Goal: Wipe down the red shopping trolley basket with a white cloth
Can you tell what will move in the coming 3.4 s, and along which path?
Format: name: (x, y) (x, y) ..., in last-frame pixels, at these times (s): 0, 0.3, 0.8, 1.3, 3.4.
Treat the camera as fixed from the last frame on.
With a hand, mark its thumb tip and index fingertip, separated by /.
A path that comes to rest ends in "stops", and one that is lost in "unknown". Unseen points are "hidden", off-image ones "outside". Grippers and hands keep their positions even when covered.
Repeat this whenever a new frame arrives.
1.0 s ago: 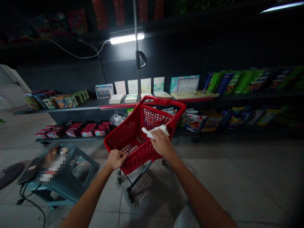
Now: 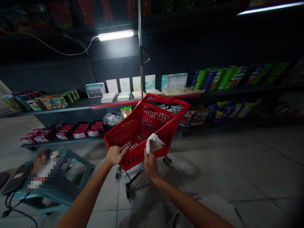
white cloth: (154, 142) (132, 155) (170, 133) (132, 162) (138, 160)
right hand: (145, 153)/(147, 142) (135, 168)/(129, 156) (167, 137)/(166, 133) (135, 159)/(132, 161) (134, 161)/(132, 161)

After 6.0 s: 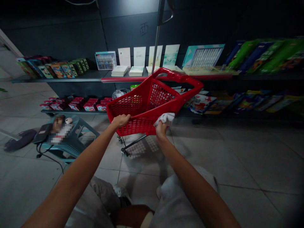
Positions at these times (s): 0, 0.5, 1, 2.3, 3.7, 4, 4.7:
white cloth: hidden (139, 127) (205, 95) (183, 123) (130, 137) (143, 131) (175, 118)
left hand: (129, 118)/(128, 119) (130, 115)/(126, 123) (128, 114)/(123, 123) (125, 114)/(120, 122) (132, 115)/(125, 125) stops

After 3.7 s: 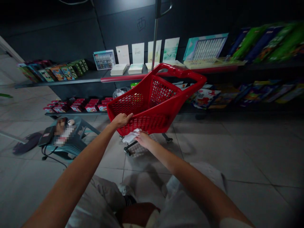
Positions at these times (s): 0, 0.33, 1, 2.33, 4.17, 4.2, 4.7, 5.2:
red shopping trolley: (149, 108) (149, 108) (148, 109) (146, 113) (131, 111) stops
white cloth: (132, 136) (145, 130) (177, 114) (196, 91) (143, 104) (142, 105) (174, 50) (173, 83)
left hand: (133, 114)/(126, 124) (132, 114)/(126, 124) (132, 115)/(125, 126) (118, 114)/(121, 109) (133, 110)/(134, 116) stops

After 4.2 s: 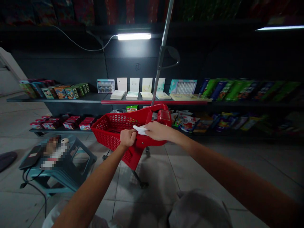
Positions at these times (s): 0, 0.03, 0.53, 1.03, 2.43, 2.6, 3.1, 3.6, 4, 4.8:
white cloth: (145, 128) (144, 128) (166, 91) (167, 114) hidden (145, 154) (148, 145) (152, 135) (155, 124) (155, 115)
left hand: (135, 132)/(135, 137) (135, 132)/(135, 137) (136, 132)/(135, 138) (135, 131)/(134, 137) (134, 133)/(139, 135) (133, 133)/(139, 135) (132, 133)/(139, 133) (130, 133)/(136, 135) (129, 132)/(133, 135) (121, 129)/(126, 131)

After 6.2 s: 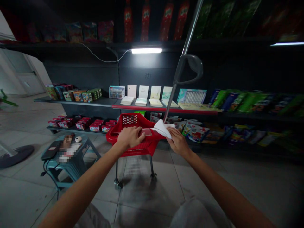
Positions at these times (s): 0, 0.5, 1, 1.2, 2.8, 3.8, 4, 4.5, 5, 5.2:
red shopping trolley: (134, 136) (127, 136) (127, 136) (121, 137) (142, 140) (146, 135) (146, 133) (145, 133) (147, 131) (147, 130)
white cloth: (163, 129) (168, 126) (152, 96) (140, 118) hidden (132, 127) (145, 128) (173, 132) (163, 131) (151, 129)
left hand: (144, 134)/(141, 131) (125, 130)/(127, 127) (116, 127)/(119, 126) (107, 125)/(111, 124) (135, 132)/(127, 130) (129, 131)/(120, 129) (129, 129)/(121, 127) (130, 127)/(122, 126) (131, 126)/(124, 125) (132, 125)/(126, 123)
right hand: (167, 137)/(162, 130) (179, 122)/(173, 123) (163, 94)/(159, 93) (149, 110)/(145, 112) unknown

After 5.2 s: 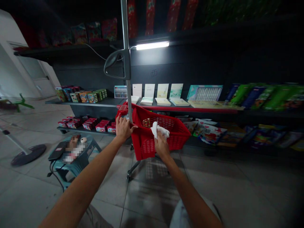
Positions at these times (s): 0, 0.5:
white cloth: (159, 130) (150, 130)
left hand: (137, 126)/(131, 123) (143, 125)/(137, 122)
right hand: (157, 137)/(157, 128) (144, 139)/(146, 130)

